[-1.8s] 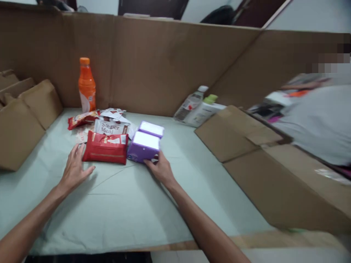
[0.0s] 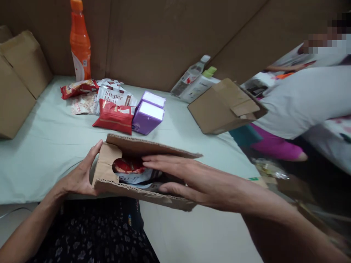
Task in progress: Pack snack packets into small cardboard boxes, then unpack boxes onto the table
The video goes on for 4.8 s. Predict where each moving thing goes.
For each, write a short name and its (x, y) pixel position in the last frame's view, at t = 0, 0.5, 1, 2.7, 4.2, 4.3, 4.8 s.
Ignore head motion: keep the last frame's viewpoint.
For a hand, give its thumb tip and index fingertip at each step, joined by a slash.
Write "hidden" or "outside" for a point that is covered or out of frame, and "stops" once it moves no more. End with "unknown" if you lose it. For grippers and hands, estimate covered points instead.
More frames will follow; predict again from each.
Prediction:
narrow brown cardboard box: (143, 175) (134, 174) (110, 154) (31, 88) (45, 72) stops
taped brown cardboard box: (225, 107) (225, 107) (225, 107) (225, 107) hidden (187, 182) (135, 187)
bunch of Super Meal snack packets: (134, 172) (134, 175) (176, 36) (112, 97) stops
long clear snack bag: hidden hidden hidden hidden hidden (174, 164) (127, 162)
small red snack packet: (80, 88) (80, 88) (80, 88) (115, 86) (122, 84) stops
left hand: (107, 191)/(102, 140) (108, 194)/(100, 144) (93, 183)/(80, 136) (43, 115)/outside (96, 158)/(88, 132) (113, 182)/(108, 140) (94, 227)/(81, 151)
right hand: (160, 186)/(141, 167) (152, 172)/(152, 186) (188, 63)/(184, 74) (123, 92)/(119, 95) unknown

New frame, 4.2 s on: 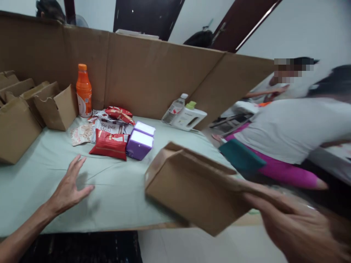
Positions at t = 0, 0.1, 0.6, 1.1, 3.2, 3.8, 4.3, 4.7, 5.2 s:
taped brown cardboard box: hidden (174, 214) (109, 220) (95, 186) hidden (25, 159) (31, 140) (44, 132) (44, 132)
long clear snack bag: hidden (170, 192) (123, 187) (114, 180) (122, 127) stops
left hand: (91, 183)/(86, 157) (106, 210)/(103, 165) (81, 259)/(78, 175) (75, 214)/(65, 162) unknown

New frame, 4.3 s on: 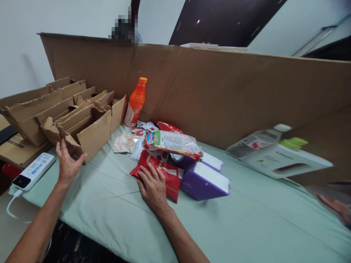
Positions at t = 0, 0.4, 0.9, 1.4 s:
taped brown cardboard box: (88, 134) (98, 130) stops
left hand: (87, 154)/(65, 138) (95, 164)/(78, 147) (99, 172)/(86, 154) (45, 177)/(36, 163)
right hand: (139, 178)/(135, 173) (140, 178)/(136, 173) (141, 179)/(137, 175) (139, 182)/(141, 180)

